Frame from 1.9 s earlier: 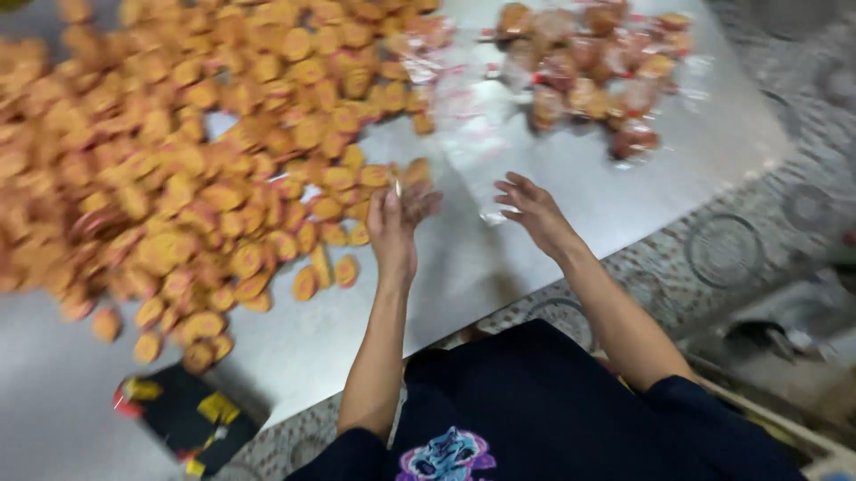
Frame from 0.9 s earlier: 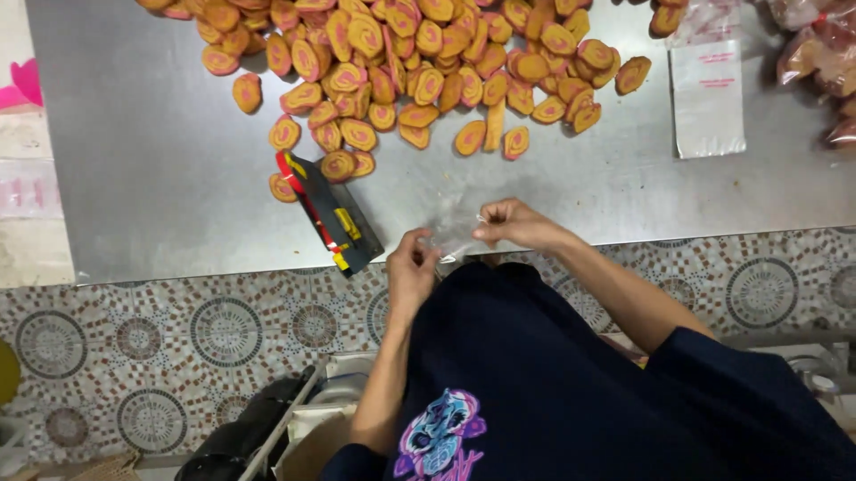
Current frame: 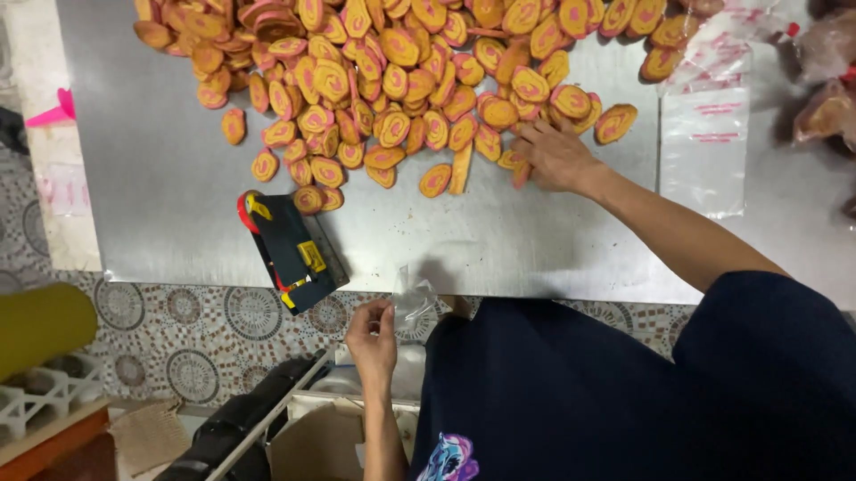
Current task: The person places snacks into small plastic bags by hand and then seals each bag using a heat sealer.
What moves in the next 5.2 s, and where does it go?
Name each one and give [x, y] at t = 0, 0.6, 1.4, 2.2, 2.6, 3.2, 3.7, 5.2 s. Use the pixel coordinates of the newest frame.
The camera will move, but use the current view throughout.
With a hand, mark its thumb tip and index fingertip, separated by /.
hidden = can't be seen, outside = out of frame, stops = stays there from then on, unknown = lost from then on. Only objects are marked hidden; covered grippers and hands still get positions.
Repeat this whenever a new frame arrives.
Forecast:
clear plastic snack bag: [412, 302] [401, 312] [353, 273] [428, 249] [431, 217] [339, 217] [352, 193] [278, 302]
handful of swirl cookies: [519, 160] [534, 152] [493, 132] [466, 238] [444, 222] [323, 211] [355, 191] hidden
handful of swirl cookies: hidden hidden hidden hidden hidden outside outside [288, 269]
left hand: [388, 308]/[386, 304] [379, 318]/[376, 314] [333, 274]/[335, 277] [440, 256]/[443, 256] [429, 243]/[435, 243] [326, 242]/[330, 249] [329, 216]/[332, 225] [236, 302]/[243, 298]
right hand: [527, 174]/[515, 147] [527, 171]/[529, 147] [495, 135]/[502, 92] [452, 233]/[445, 233] [443, 241]/[445, 215] outside outside [312, 308]/[314, 300]

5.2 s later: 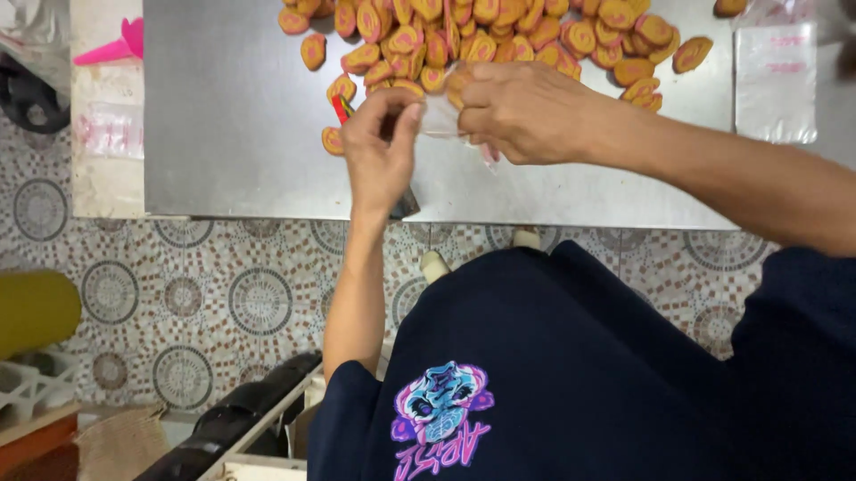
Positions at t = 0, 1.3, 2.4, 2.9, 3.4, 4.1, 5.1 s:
clear plastic snack bag: [448, 120] [433, 222] [388, 189] [421, 223] [536, 247] outside outside
clear plastic snack bag: hidden hidden hidden hidden hidden [766, 81] [508, 181]
left hand: [415, 105]/[418, 106] [408, 218]/[403, 221] [368, 193]/[363, 197] [432, 197]/[429, 203] [585, 225]/[590, 222] [737, 57]/[729, 62] [518, 178]/[504, 165]
right hand: [474, 138]/[478, 128] [410, 206]/[416, 208] [389, 170]/[397, 182] [490, 145]/[490, 130] [598, 221]/[604, 232] [788, 158]/[786, 151] [495, 163]/[516, 170]

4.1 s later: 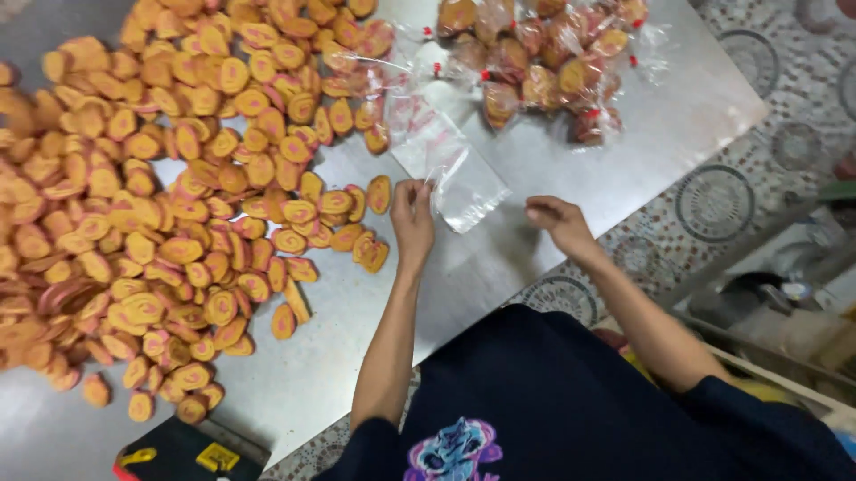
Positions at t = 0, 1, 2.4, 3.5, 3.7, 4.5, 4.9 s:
clear plastic snack bag: [457, 184] [335, 379] [309, 378] [315, 395] [317, 372] [292, 309] [289, 319]
handful of swirl cookies: hidden hidden [369, 213] hidden hidden [291, 309] hidden
handful of swirl cookies: hidden hidden hidden hidden hidden [301, 295] [290, 318]
left hand: [422, 184]/[422, 187] [337, 377]/[322, 371] [279, 387]/[277, 388] [309, 395]/[310, 396] [306, 376]/[309, 376] [281, 322]/[282, 322] [286, 332]/[287, 333]
right hand: [528, 208]/[527, 196] [316, 370]/[336, 363] [373, 229]/[365, 207] [339, 406]/[326, 384] [338, 376]/[325, 358] [301, 300]/[284, 283] [303, 330]/[291, 333]

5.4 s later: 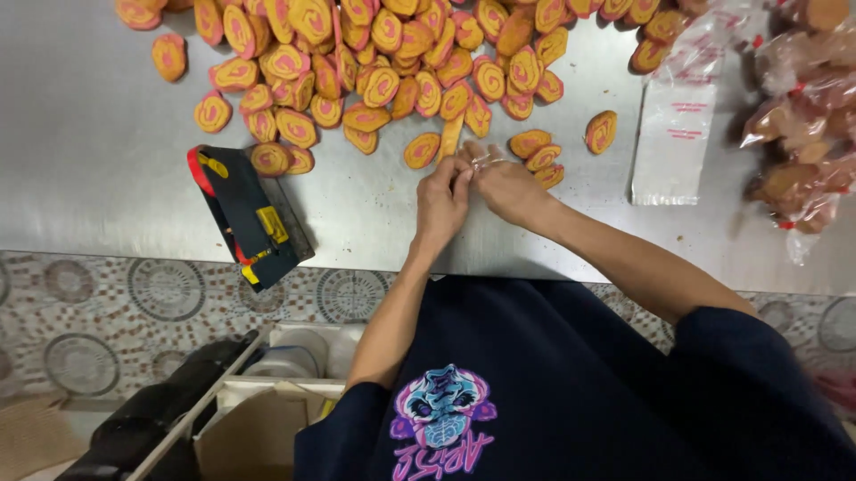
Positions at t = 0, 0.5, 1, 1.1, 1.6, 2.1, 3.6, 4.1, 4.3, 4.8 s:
clear plastic snack bag: [481, 160] [476, 197] [405, 208] [396, 215] [386, 215] [401, 206] [354, 340] [278, 303] [265, 335] [304, 276]
handful of swirl cookies: [484, 175] [472, 191] hidden hidden hidden hidden hidden hidden hidden hidden
handful of swirl cookies: hidden outside [445, 200] [391, 231] [358, 259] hidden hidden hidden hidden hidden
left hand: [468, 170]/[468, 171] [462, 180]/[462, 180] [390, 212]/[392, 215] [372, 225]/[374, 227] [339, 254]/[337, 257] [365, 246]/[367, 246] [355, 374]/[379, 383] [248, 312]/[256, 317] [236, 332]/[247, 330] [243, 301]/[245, 298]
right hand: [482, 182]/[473, 181] [509, 4]/outside [465, 179]/[440, 195] [414, 218]/[405, 217] [360, 259]/[370, 260] [361, 241]/[367, 233] [328, 341]/[300, 336] [248, 322]/[204, 297] [208, 367]/[174, 347] [245, 293]/[270, 293]

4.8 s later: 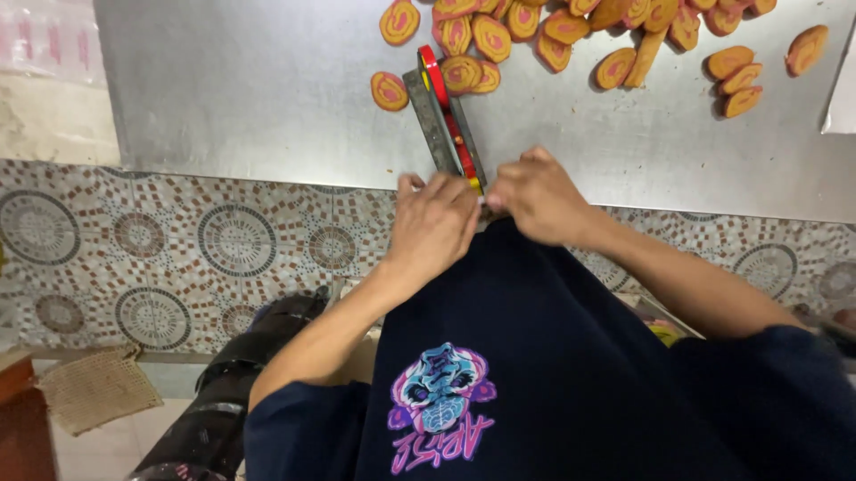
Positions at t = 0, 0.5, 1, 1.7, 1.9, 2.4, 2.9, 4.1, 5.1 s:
clear plastic snack bag: [481, 204] [436, 203] [664, 237] outside outside outside outside hidden hidden
clear plastic snack bag: hidden hidden hidden outside outside [632, 181] [646, 158] [600, 203] [550, 167]
handful of swirl cookies: hidden hidden hidden hidden hidden hidden hidden [705, 21] outside
left hand: [481, 213]/[474, 212] [444, 212]/[439, 222] [697, 222]/[682, 226] outside outside [624, 161]/[620, 160] [612, 169]/[618, 162] [567, 204]/[569, 199] [523, 171]/[529, 175]
right hand: [485, 204]/[500, 207] [495, 169]/[492, 160] [765, 240]/[763, 251] outside outside [629, 175]/[648, 171] [688, 148]/[698, 134] [712, 36]/[720, 15] unknown

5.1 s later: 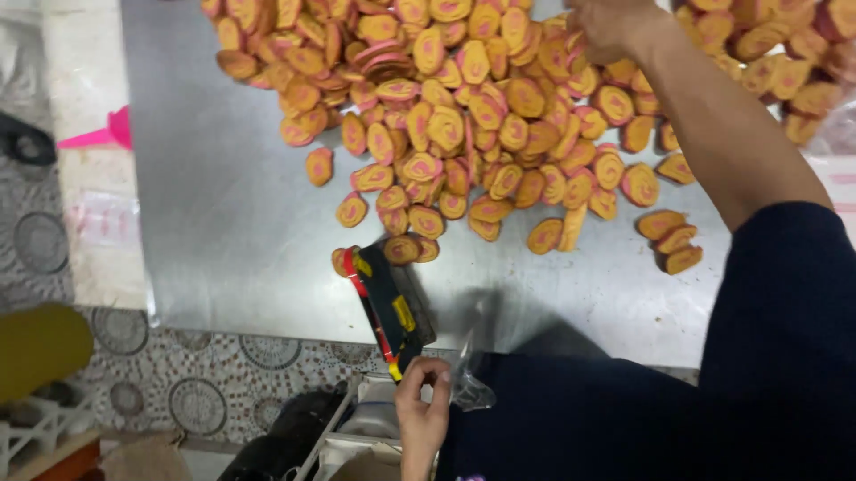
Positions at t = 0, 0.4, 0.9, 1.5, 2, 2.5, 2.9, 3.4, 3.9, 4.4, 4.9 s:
clear plastic snack bag: [468, 367] [460, 380] [427, 392] [466, 375] [519, 353] [608, 394] [605, 397] [572, 372] [569, 384] [600, 387] outside
handful of swirl cookies: [498, 157] [436, 138] [456, 197] [511, 274] [574, 345] [642, 419] [620, 383] [588, 405] [574, 427] [601, 382] hidden
left hand: [442, 372]/[448, 376] [432, 373]/[435, 378] [411, 381]/[409, 380] [439, 357]/[438, 358] [500, 337]/[497, 340] [607, 367]/[614, 368] [598, 397]/[602, 400] [575, 414]/[574, 416] [554, 415]/[555, 414] [607, 424]/[608, 423] outside

